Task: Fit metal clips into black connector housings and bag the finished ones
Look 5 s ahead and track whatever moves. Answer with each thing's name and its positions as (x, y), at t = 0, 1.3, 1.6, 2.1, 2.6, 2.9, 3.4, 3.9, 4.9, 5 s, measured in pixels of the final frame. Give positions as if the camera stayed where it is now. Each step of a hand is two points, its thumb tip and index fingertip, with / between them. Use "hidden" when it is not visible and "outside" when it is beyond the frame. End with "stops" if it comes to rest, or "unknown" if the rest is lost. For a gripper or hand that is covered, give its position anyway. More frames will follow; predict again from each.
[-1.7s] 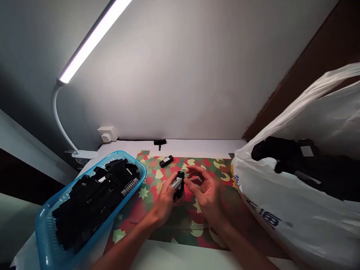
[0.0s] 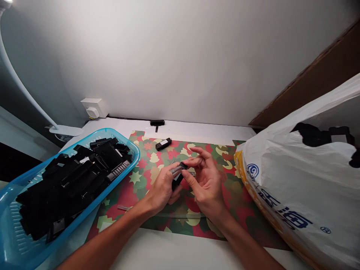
black connector housing with white label: (178, 176) (172, 169) (177, 176) (175, 181) (174, 181) (175, 180) (175, 180) (174, 167) (178, 181) (179, 181)
left hand: (178, 163)/(191, 172) (173, 152)/(172, 162) (175, 159)/(180, 171) (180, 163)/(181, 180) (181, 167)/(178, 185) (178, 162)/(183, 184) (178, 165)/(183, 186) (166, 150)/(172, 160) (180, 163)/(179, 186) (184, 165)/(182, 185)
right hand: (183, 168)/(190, 149) (185, 165)/(184, 150) (181, 165)/(184, 149) (178, 171)/(182, 157) (180, 173)/(176, 166) (187, 165)/(183, 154) (182, 166)/(178, 163) (171, 183)/(175, 180) (185, 172)/(180, 175) (185, 171)/(181, 176)

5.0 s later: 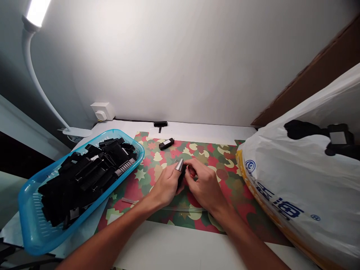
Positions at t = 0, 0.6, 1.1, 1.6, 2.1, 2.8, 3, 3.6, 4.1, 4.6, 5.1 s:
black connector housing with white label: (181, 176) (179, 174) (181, 175) (182, 176) (183, 176) (179, 173) (181, 175) (169, 156) (181, 161) (180, 158) (180, 161)
left hand: (186, 161)/(184, 180) (181, 158)/(181, 182) (182, 161)/(181, 179) (184, 161)/(180, 179) (183, 163)/(181, 182) (181, 158)/(178, 176) (183, 159)/(179, 176) (177, 154)/(177, 160) (179, 167)/(188, 159) (181, 162)/(183, 153) (186, 161)/(183, 155)
right hand: (187, 168)/(183, 172) (183, 166)/(182, 169) (187, 168)/(189, 175) (186, 168)/(183, 172) (187, 168)/(186, 174) (186, 167)/(182, 162) (187, 165)/(184, 166) (183, 162)/(189, 171) (187, 161)/(195, 170) (192, 158)/(188, 161) (188, 163)/(184, 153)

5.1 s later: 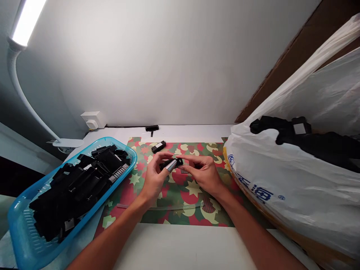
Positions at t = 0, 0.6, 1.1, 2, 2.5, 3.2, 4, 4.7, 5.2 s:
black connector housing with white label: (171, 164) (168, 166) (168, 167) (167, 165) (175, 172) (171, 171) (171, 168) (164, 159) (164, 162)
left hand: (176, 162)/(174, 157) (181, 166)/(179, 166) (182, 166)/(179, 167) (180, 164)/(176, 172) (188, 170)/(184, 181) (187, 171)/(179, 179) (183, 168)/(176, 176) (166, 159)/(166, 160) (166, 159)/(165, 155)
right hand: (178, 164)/(174, 156) (178, 169)/(171, 162) (178, 169)/(171, 162) (176, 166)/(174, 157) (184, 157)/(182, 161) (178, 161)/(178, 165) (186, 154)/(174, 159) (181, 157)/(180, 153) (179, 160)/(181, 161)

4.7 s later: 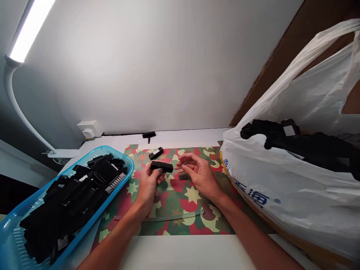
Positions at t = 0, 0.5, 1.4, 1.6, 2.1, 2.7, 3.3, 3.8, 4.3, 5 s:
black connector housing with white label: (162, 167) (162, 170) (172, 180) (172, 180) (171, 180) (170, 182) (171, 179) (171, 182) (170, 181) (174, 188)
left hand: (164, 166)/(164, 167) (164, 167)/(163, 162) (176, 182)/(178, 178) (175, 181)/(178, 178) (175, 183)/(177, 181) (173, 184)/(178, 182) (176, 176)/(175, 176) (176, 176)/(175, 181) (180, 177)/(172, 184) (180, 192)/(173, 192)
right hand: (179, 164)/(178, 160) (176, 167)/(179, 169) (174, 168)/(184, 178) (173, 169)/(184, 177) (172, 171)/(183, 178) (169, 175)/(183, 180) (175, 167)/(175, 171) (175, 177)/(174, 172) (173, 181)/(171, 175) (174, 177)/(176, 178)

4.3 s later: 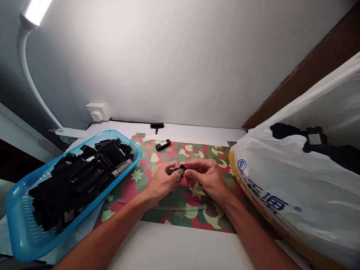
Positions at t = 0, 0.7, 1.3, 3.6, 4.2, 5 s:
black connector housing with white label: (177, 171) (181, 178) (177, 174) hidden hidden hidden
black connector housing with white label and metal strips: (121, 168) (121, 168) (121, 168) (138, 175) (172, 176) (174, 178)
left hand: (189, 168)/(178, 174) (188, 183)/(179, 182) (183, 180)/(172, 177) unknown
right hand: (183, 171)/(180, 165) (185, 167)/(184, 169) (182, 168)/(180, 175) (131, 169)/(134, 157) (176, 162)/(181, 163) (179, 168)/(190, 179)

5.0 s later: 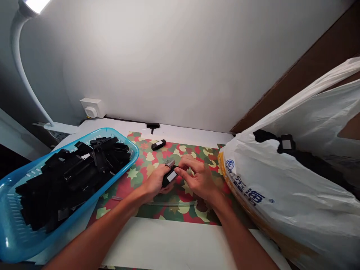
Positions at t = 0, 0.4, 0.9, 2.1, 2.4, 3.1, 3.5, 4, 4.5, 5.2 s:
black connector housing with white label and metal strips: (170, 176) (170, 173) (169, 168) (170, 168) (170, 167) (169, 168) (172, 171) (167, 167) (165, 173) (166, 173)
left hand: (177, 165)/(166, 184) (175, 163)/(167, 180) (174, 159)/(170, 173) (173, 154)/(173, 170) (173, 153)/(172, 172) (169, 154)/(171, 172) (176, 154)/(175, 176) (165, 152)/(168, 165) (167, 155)/(167, 165) (167, 156)/(167, 163)
right hand: (175, 167)/(185, 177) (174, 164)/(177, 173) (168, 177)/(170, 179) (174, 170)/(175, 157) (170, 173)/(171, 154) (167, 176)/(167, 162) (181, 158)/(173, 161) (169, 176)/(174, 175) (163, 185)/(168, 182) (172, 181)/(176, 182)

